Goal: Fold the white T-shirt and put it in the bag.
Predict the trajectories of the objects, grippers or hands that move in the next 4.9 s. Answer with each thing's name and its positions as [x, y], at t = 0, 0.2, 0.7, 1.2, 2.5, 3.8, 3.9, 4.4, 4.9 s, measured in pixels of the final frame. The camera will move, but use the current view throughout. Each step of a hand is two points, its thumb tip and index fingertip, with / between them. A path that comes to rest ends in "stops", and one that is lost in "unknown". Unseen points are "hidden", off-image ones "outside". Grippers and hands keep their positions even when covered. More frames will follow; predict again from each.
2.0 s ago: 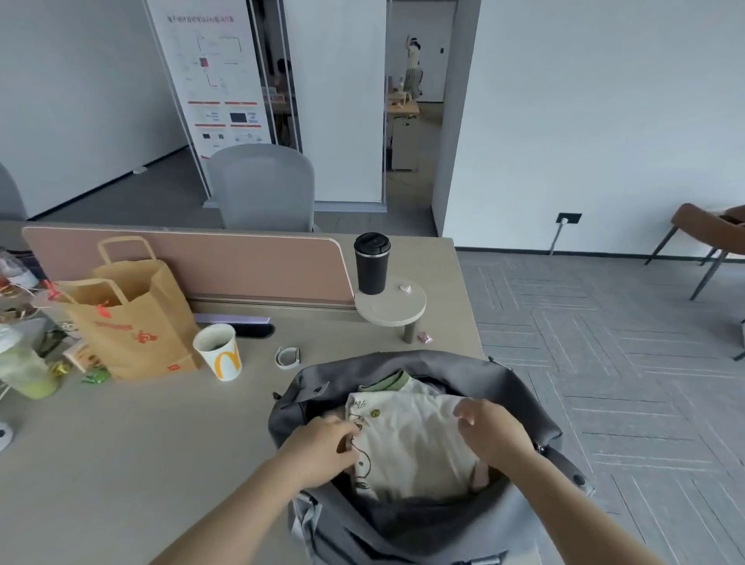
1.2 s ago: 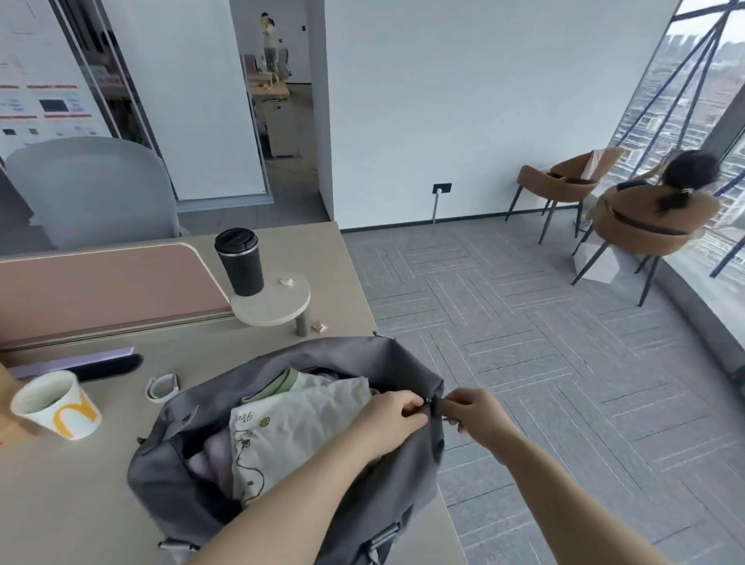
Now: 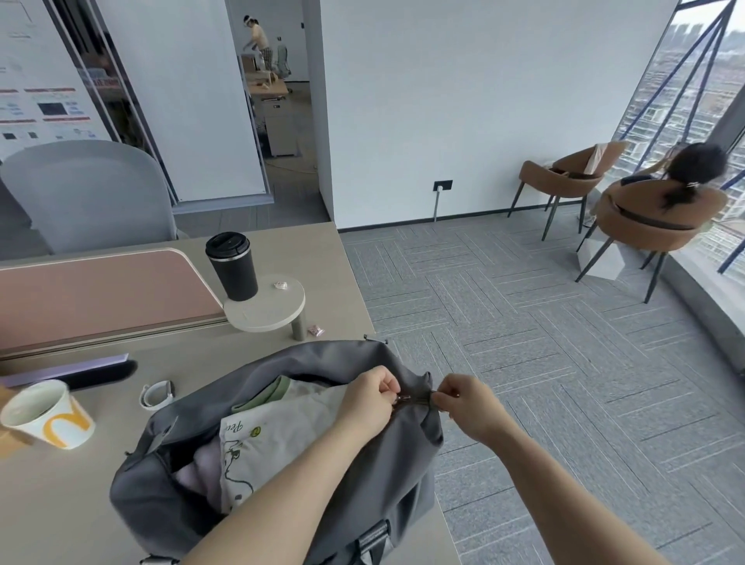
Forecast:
gray duffel bag: [285, 460] [290, 460] [300, 472] [296, 481] [285, 485] [296, 473] stops
left hand: [388, 397]/[396, 394] [367, 397]/[377, 396] [331, 403]/[334, 400] [260, 417]/[260, 416] [171, 420]/[171, 416] [171, 458]/[183, 441] [171, 451]/[169, 445] [171, 451]/[163, 443] [215, 435]/[210, 434]
right hand: [435, 398]/[440, 407] [440, 394]/[441, 393] [427, 386]/[417, 393] [364, 397]/[358, 404] [192, 436]/[198, 419] [178, 434]/[179, 426] [175, 437]/[180, 428] [229, 428]/[234, 429] [236, 442]/[240, 435]

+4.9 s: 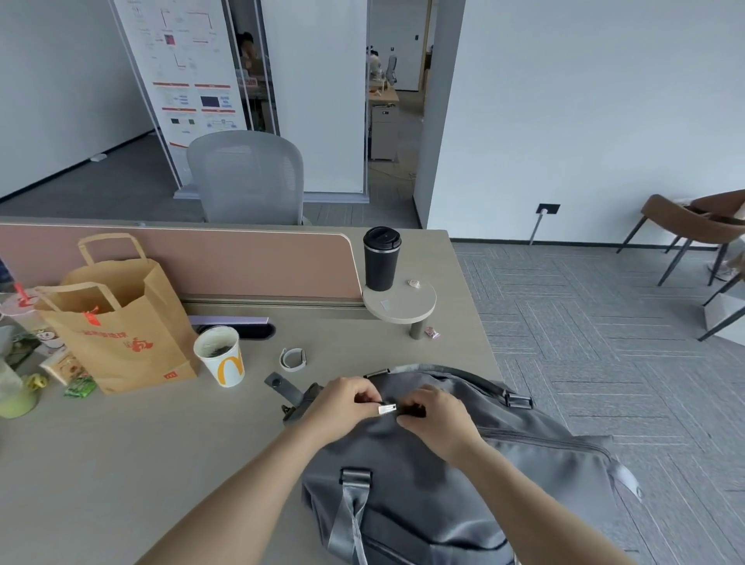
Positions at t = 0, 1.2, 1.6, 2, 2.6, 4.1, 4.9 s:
left hand: [381, 408]/[382, 406] [340, 405]/[336, 410] [356, 382]/[355, 395] [344, 382]/[338, 396] [362, 382]/[362, 400] [402, 414]/[399, 414] [369, 389]/[366, 397]
right hand: [398, 420]/[399, 414] [405, 417]/[406, 424] [400, 407]/[396, 409] [403, 402]/[403, 407] [371, 401]/[373, 395] [410, 409]/[413, 400] [414, 418]/[421, 420]

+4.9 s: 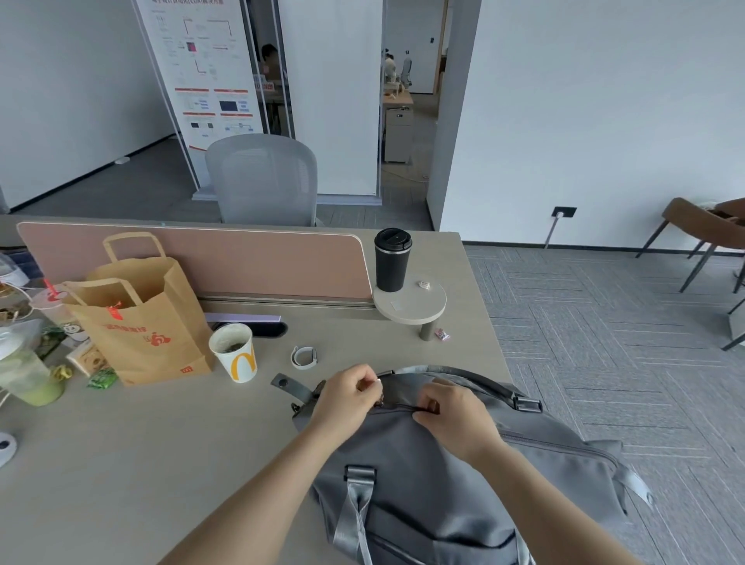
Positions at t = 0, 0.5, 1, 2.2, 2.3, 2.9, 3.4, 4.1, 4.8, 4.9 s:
left hand: [377, 387]/[374, 395] [361, 389]/[360, 399] [364, 394]/[375, 388] [428, 412]/[428, 414] [427, 406]/[425, 411] [375, 390]/[367, 403] [378, 395]/[371, 408] [391, 395]/[395, 408] [404, 410]/[403, 397] [430, 418]/[428, 399]
right hand: [421, 417]/[428, 418] [423, 415]/[427, 418] [383, 403]/[388, 406] [444, 429]/[442, 430] [444, 420]/[441, 424] [447, 403]/[444, 407] [409, 406]/[411, 408] [397, 408]/[398, 405] [449, 413]/[451, 414] [442, 410]/[445, 412]

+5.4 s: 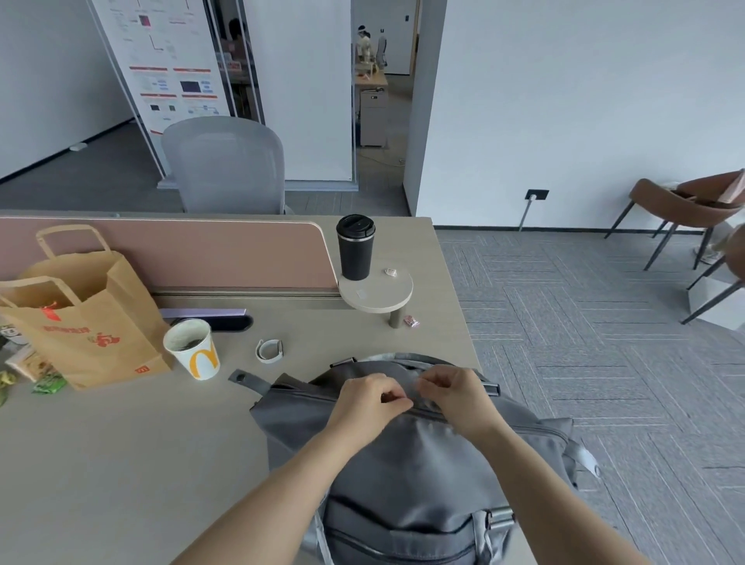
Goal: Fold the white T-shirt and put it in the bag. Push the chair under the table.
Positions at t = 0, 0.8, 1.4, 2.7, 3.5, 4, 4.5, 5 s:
gray duffel bag: [413, 457] [409, 458] outside stops
left hand: [410, 405]/[403, 405] [255, 383]/[259, 385] [256, 381]/[264, 380] unknown
right hand: [420, 387]/[421, 398] [431, 404]/[429, 408] [412, 407]/[407, 407] unknown

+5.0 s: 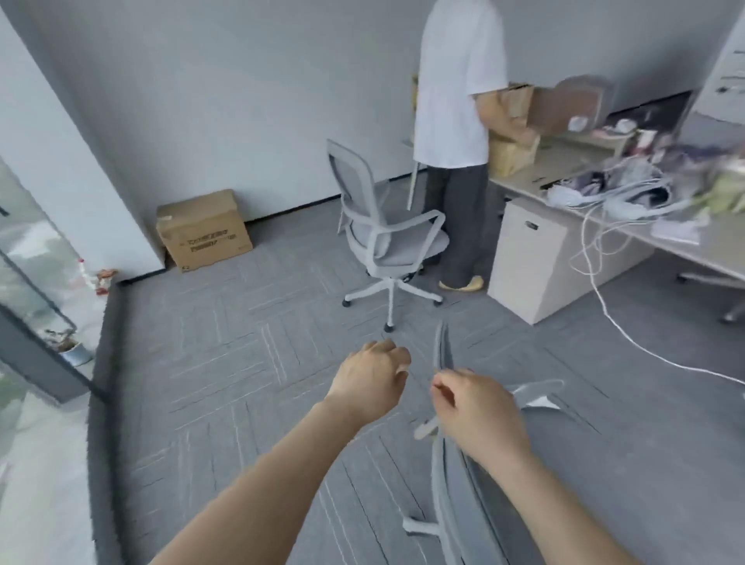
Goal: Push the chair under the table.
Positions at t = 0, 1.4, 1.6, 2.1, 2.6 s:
gray mesh office chair: [495, 478] [572, 458] [599, 438] [661, 386] [736, 361]
left hand: [402, 367]/[407, 357] [592, 379]/[581, 370] [643, 352]/[621, 350] [718, 280]/[691, 289] outside
right hand: [437, 384]/[434, 391] [629, 420]/[635, 424] [686, 391]/[681, 392] outside outside

